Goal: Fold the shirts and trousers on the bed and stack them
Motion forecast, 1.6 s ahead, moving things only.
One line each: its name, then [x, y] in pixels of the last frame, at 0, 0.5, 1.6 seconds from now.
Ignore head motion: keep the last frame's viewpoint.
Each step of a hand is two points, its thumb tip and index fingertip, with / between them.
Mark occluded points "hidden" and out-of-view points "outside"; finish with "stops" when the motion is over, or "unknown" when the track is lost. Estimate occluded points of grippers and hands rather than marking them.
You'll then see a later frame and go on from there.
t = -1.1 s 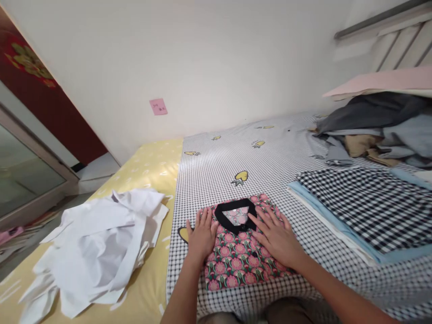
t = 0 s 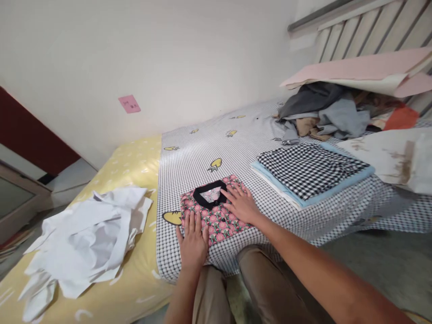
left hand: [204, 227]/[198, 213] [205, 227]/[199, 213] [188, 248]/[190, 251]
right hand: [224, 204]/[220, 190] [246, 210]/[238, 199] [254, 248]/[247, 246]

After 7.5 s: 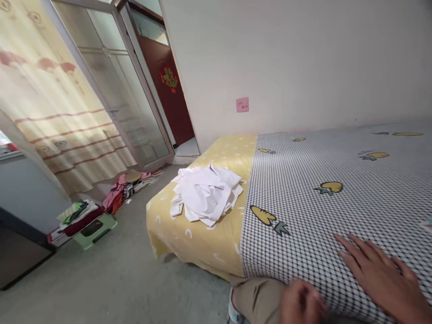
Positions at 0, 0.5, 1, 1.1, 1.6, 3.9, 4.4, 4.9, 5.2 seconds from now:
white long-sleeved collared shirt: [206, 191] [206, 191] [208, 193] [208, 193] [210, 198] hidden outside [322, 293] [305, 275]
left hand: [297, 272]/[302, 282] [219, 215]/[213, 206] [220, 228]/[216, 222] [220, 229]/[216, 223] [223, 245]/[228, 233] unknown

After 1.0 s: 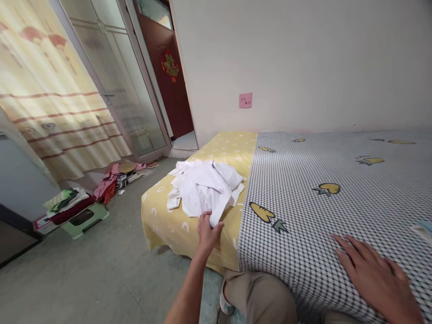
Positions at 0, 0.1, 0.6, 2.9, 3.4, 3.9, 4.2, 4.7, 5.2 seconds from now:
white long-sleeved collared shirt: [207, 187] [208, 187] [210, 192] hidden outside [323, 291] [303, 273] [306, 272] [326, 285]
left hand: [218, 223]/[214, 217] [218, 224]/[214, 218] [221, 241]/[226, 228] unknown

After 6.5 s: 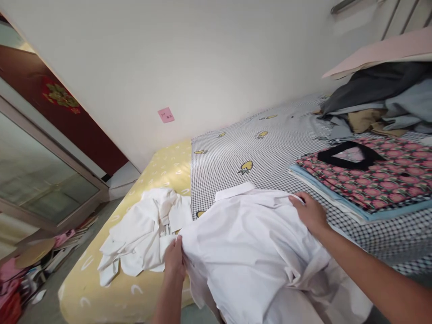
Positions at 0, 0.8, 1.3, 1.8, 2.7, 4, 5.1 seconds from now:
white long-sleeved collared shirt: [253, 257] [232, 248] [160, 113] [218, 200] [239, 207] [249, 227] [237, 216]
left hand: [182, 231]/[185, 237] [105, 215]/[111, 204] unknown
right hand: [291, 197]/[291, 199] [303, 138]/[296, 140] unknown

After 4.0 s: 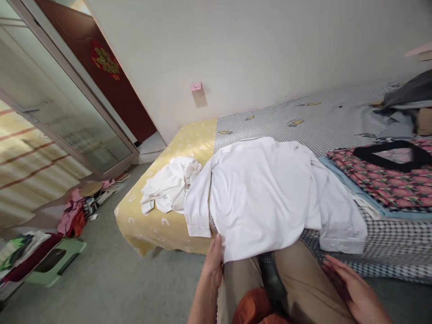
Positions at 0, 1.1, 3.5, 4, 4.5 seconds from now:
white long-sleeved collared shirt: [260, 198] [250, 187] [270, 216] [269, 220] [262, 195]
left hand: [221, 232]/[222, 235] [206, 196]/[203, 194] [209, 234]/[204, 236] unknown
right hand: [328, 261]/[328, 256] [308, 219]/[311, 215] [356, 232]/[350, 225] [379, 250]/[362, 243] [311, 211]/[304, 200]

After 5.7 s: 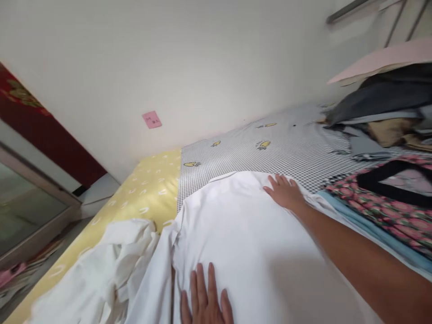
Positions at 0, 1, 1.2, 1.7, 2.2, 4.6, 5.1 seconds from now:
white long-sleeved collared shirt: [257, 257] [257, 257] [257, 257] [264, 288] [275, 288] [263, 267] [290, 251]
right hand: [264, 186]/[269, 177] [275, 296]/[264, 259] [274, 294]/[264, 258] [272, 289]/[261, 258] [269, 281]/[258, 258] [257, 216]/[246, 214] [305, 150]/[281, 149]

